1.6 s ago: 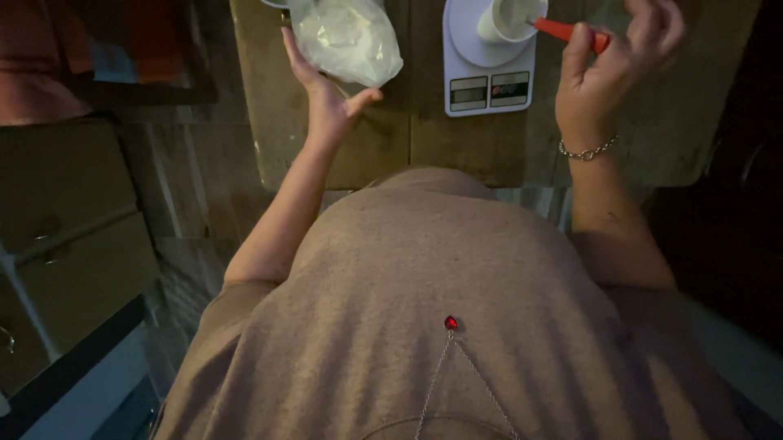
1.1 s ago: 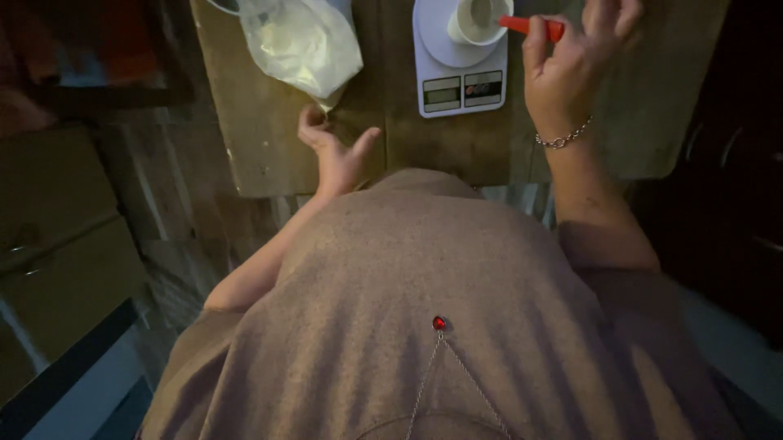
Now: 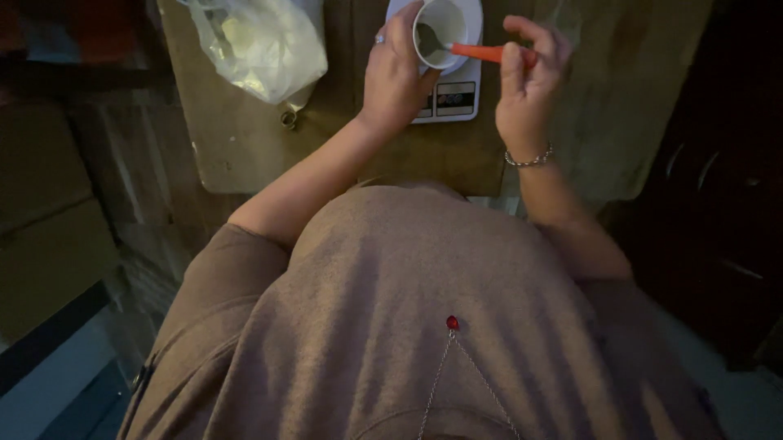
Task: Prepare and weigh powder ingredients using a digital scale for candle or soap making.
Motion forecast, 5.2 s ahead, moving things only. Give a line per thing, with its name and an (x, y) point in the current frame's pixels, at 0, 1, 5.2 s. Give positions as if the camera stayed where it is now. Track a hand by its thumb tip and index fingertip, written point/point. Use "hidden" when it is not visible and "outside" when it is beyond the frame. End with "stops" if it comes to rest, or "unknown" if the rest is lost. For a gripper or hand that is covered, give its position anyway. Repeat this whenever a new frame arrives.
red-handled spoon: (470, 51) (443, 53) (576, 120)
white plastic cup: (440, 34) (332, 91) (440, 44)
left hand: (439, 63)/(418, 1) (371, 103)/(319, 55) (444, 62)/(425, 10)
right hand: (507, 49)/(509, 34) (520, 42)/(497, 37) (617, 162)/(622, 135)

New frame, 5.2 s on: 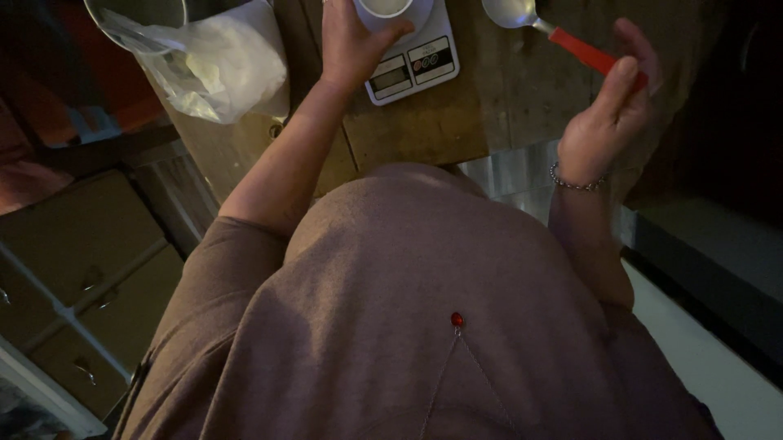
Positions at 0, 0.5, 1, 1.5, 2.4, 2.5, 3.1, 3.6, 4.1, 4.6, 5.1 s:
red-handled spoon: (560, 38) (543, 26) outside outside outside outside outside outside outside outside outside
right hand: (623, 71)/(623, 37) (607, 53)/(604, 16) (493, 5)/outside outside outside/(523, 0) outside outside outside outside outside outside

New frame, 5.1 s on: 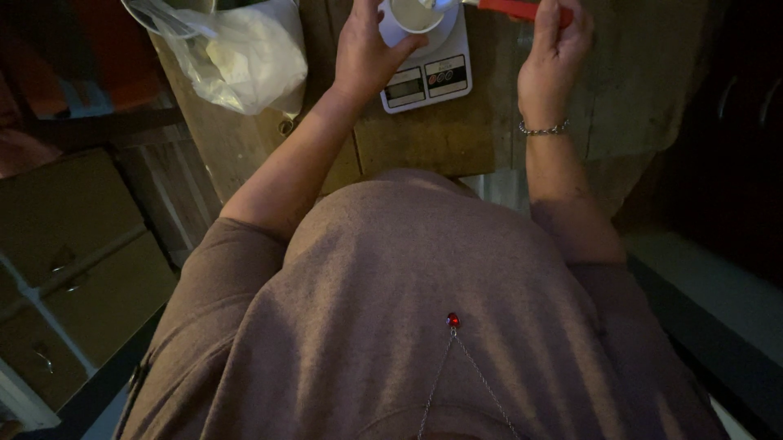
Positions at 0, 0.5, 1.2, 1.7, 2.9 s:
red-handled spoon: (492, 5) outside outside (245, 55) (280, 71)
white plastic cup: (414, 17) (415, 14) (373, 23) stops
plastic bag of white powder: (242, 59) (242, 59) (242, 59) (245, 68) (262, 103)
left hand: (423, 38)/outside (418, 39)/outside (288, 145)/(226, 128) (291, 90)/(172, 64) (305, 87)/(273, 52)
right hand: (551, 13)/(537, 14) (565, 11)/(546, 3) outside (229, 72)/(245, 57) (242, 95)/(196, 64)

